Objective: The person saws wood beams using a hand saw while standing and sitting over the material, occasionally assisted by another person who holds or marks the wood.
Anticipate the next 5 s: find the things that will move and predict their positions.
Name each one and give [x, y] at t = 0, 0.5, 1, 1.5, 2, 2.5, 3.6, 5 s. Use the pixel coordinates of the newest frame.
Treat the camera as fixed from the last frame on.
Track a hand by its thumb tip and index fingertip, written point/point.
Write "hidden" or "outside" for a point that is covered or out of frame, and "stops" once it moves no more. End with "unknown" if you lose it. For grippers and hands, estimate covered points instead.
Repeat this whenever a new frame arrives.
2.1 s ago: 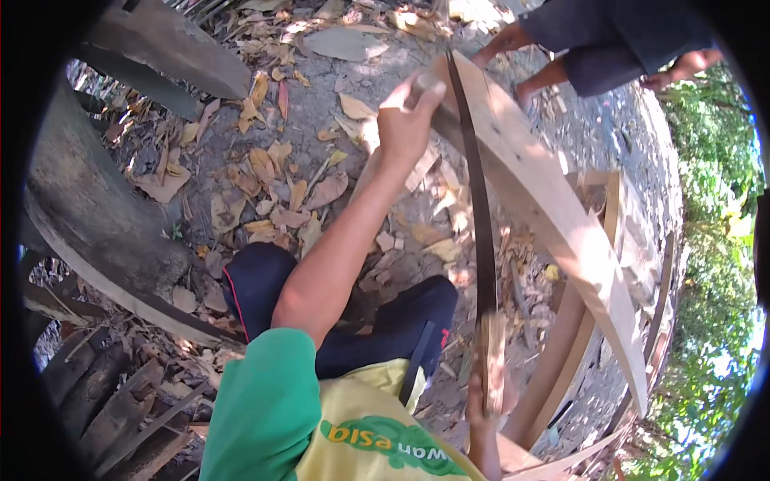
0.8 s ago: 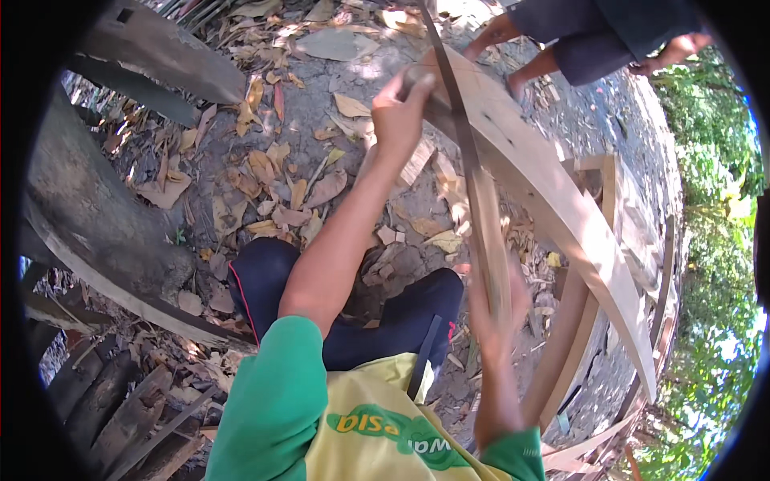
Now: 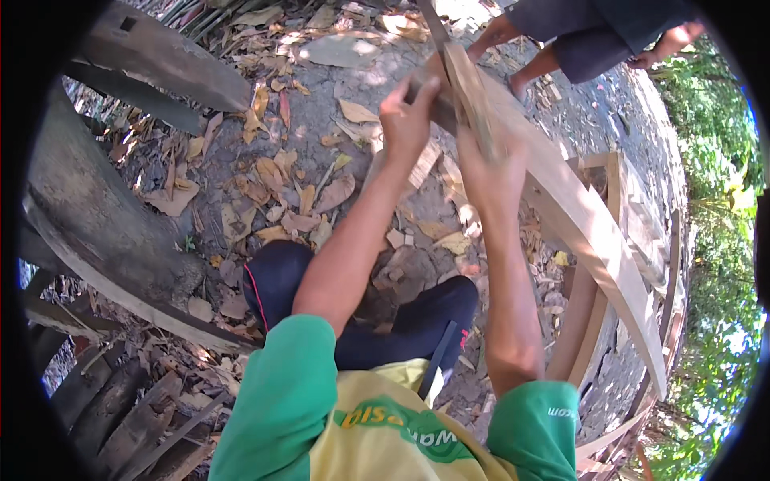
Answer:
hand saw with wooden handle: [442, 42] [447, 56] [588, 299] [644, 299] [631, 272] [639, 290] [569, 354] [557, 356]
long curved wooden beam with marked end: [559, 198] [561, 198] [553, 196] [587, 191] stops
left hand: [429, 80]/[412, 71] [433, 87]/[415, 78] [415, 83]/[400, 69] [395, 237]/[382, 204] [392, 233]/[390, 202] [340, 129]/[337, 118] [334, 85]/[333, 71] [390, 147]/[387, 125]
right hand: [468, 160]/[470, 138] [471, 176]/[480, 145] [562, 410]/[560, 396] [613, 261]/[609, 268] [601, 243]/[605, 254] [600, 254]/[605, 256] [521, 329]/[535, 342] [497, 333]/[518, 341]

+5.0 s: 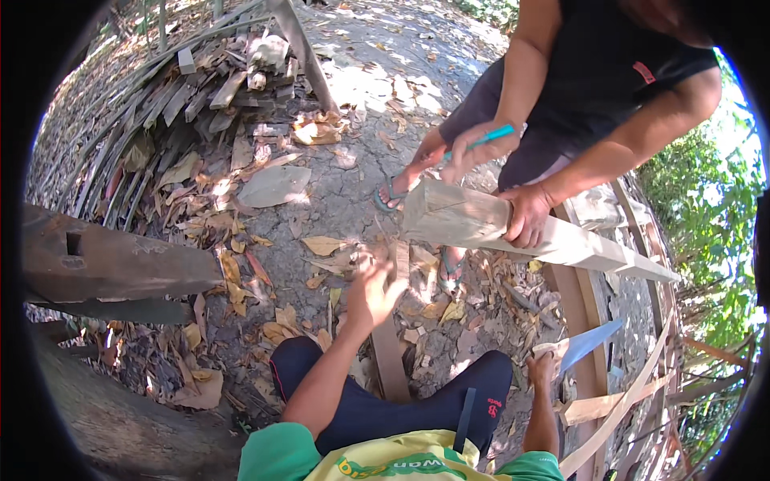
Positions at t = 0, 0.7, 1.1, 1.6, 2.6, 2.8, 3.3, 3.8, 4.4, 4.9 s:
hand saw with wooden handle: [580, 345] [566, 345] [564, 346] [573, 343] [656, 313] [656, 302] [655, 279] [676, 252] [633, 103] [495, 109]
long curved wooden beam with marked end: [547, 238] [547, 238] [547, 238] [547, 238] [547, 238] [547, 238] [599, 240] [587, 236] [540, 229] [534, 223]
left hand: [405, 284]/[389, 263] [414, 324]/[406, 307] [413, 320]/[401, 302] [422, 341]/[400, 334] [538, 413]/[476, 414] [519, 383]/[457, 382] [494, 240]/[438, 226] [507, 234]/[444, 230] [507, 210]/[452, 222] [479, 207]/[454, 222]
right hand: [529, 357]/[546, 352] [511, 349]/[529, 349] [511, 350]/[526, 350] [514, 358]/[526, 356] [639, 320]/[635, 333] [646, 311]/[643, 320] [661, 288]/[661, 295] [675, 236]/[678, 248] [657, 113]/[659, 120] [567, 97]/[546, 93]

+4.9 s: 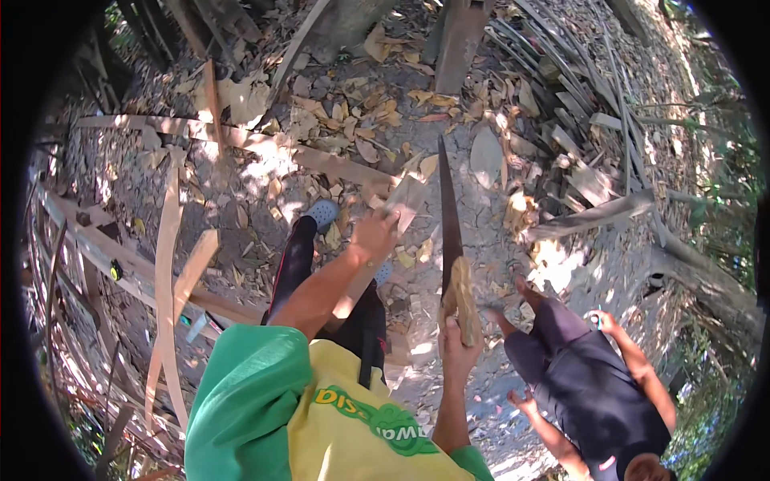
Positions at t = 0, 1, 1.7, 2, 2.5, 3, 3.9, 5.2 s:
hand saw with wooden handle: [452, 234] [415, 252] [412, 257] [410, 247] [410, 235] [410, 237] [411, 215] [413, 196]
left hand: [394, 230]/[393, 207] [401, 169]/[404, 167] [404, 169]/[409, 172] [402, 167]/[407, 168] stops
right hand: [448, 324]/[458, 310] [405, 328]/[428, 308] [404, 329]/[422, 307] [404, 323]/[423, 303] [402, 312]/[421, 290] [405, 302]/[423, 281] [407, 286]/[416, 269] [402, 280]/[418, 258]

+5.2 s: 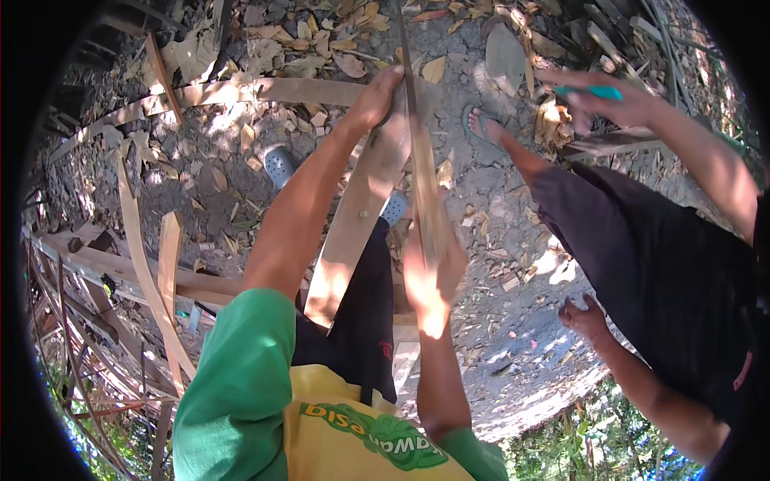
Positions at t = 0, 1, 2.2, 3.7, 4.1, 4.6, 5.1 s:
hand saw with wooden handle: [413, 102] [417, 172] [416, 162] [411, 214] [437, 138] [442, 235] [461, 181]
long curved wooden beam with marked end: [356, 219] [348, 218] [356, 213] [362, 204] [361, 201] [362, 197] [368, 188]
left hand: [395, 68]/[399, 66] [376, 176]/[347, 159] [381, 173]/[351, 157] [379, 170]/[349, 157] [372, 172]/[341, 159] [363, 167]/[347, 156] [377, 171]/[354, 126]
right hand: [411, 242]/[433, 204] [422, 293]/[439, 264] [420, 267]/[432, 246] [410, 310]/[430, 274] [420, 243]/[450, 208] [424, 290]/[443, 274] [454, 286]/[469, 265]

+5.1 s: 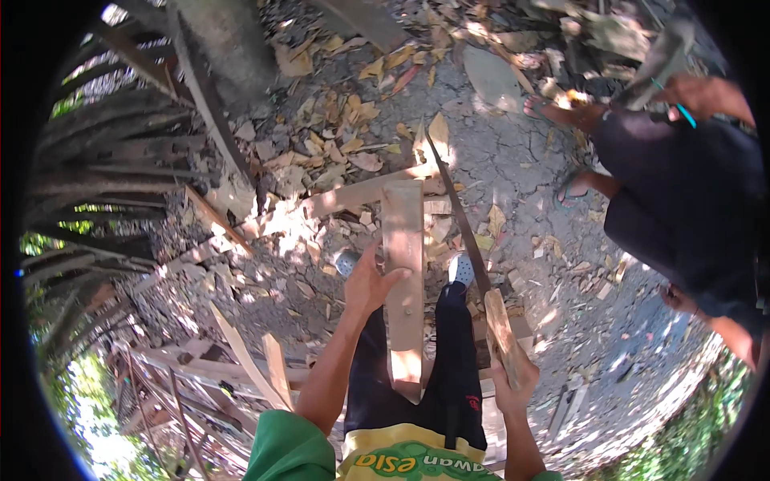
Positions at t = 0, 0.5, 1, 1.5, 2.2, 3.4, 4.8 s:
hand saw with wooden handle: [476, 259] [434, 271] [386, 292] [398, 292] [387, 294] [335, 320] [368, 319]
left hand: [406, 273]/[376, 239] [409, 269]/[379, 233] [430, 236]/[417, 190] [433, 232]/[412, 189] [425, 232]/[399, 195] [370, 191]/[380, 180] [382, 274]/[388, 268]
right hand: [492, 358]/[504, 334] [461, 383]/[477, 345] [435, 431]/[457, 381] [442, 425]/[464, 378] [432, 433]/[453, 381] [384, 444]/[401, 394] [411, 412]/[423, 376]

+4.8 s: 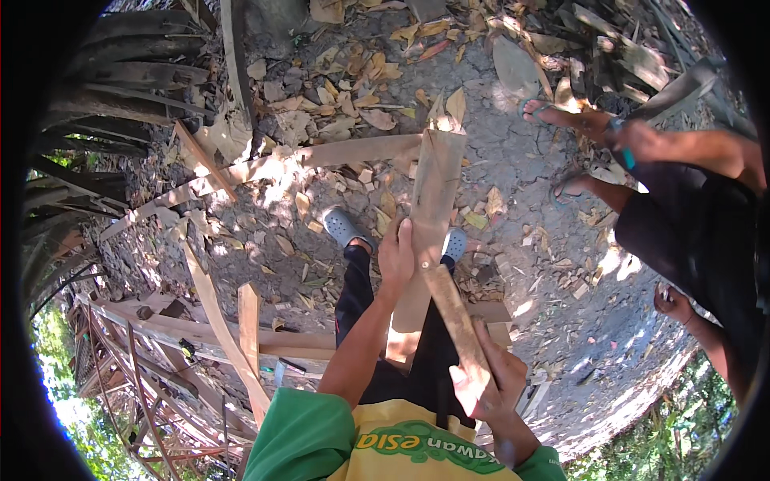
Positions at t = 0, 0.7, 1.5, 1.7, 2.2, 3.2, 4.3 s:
hand saw with wooden handle: [419, 250] [471, 235] [467, 204] [470, 205] [460, 205] [480, 276] [472, 262]
long curved wooden beam with marked end: [422, 247] [424, 254] [427, 244] [427, 242] [431, 229] [425, 253] [425, 252]
left hand: [407, 220]/[408, 217] [407, 219]/[398, 210] [437, 229]/[411, 214] [440, 226]/[407, 212] [448, 225]/[412, 215] [440, 224]/[411, 203] [437, 225]/[403, 203]
right hand: [456, 364]/[479, 318] [485, 358]/[509, 312] [463, 306]/[490, 257] [467, 302]/[495, 253] [472, 287]/[491, 257] [492, 366]/[506, 340] [481, 332]/[494, 306]

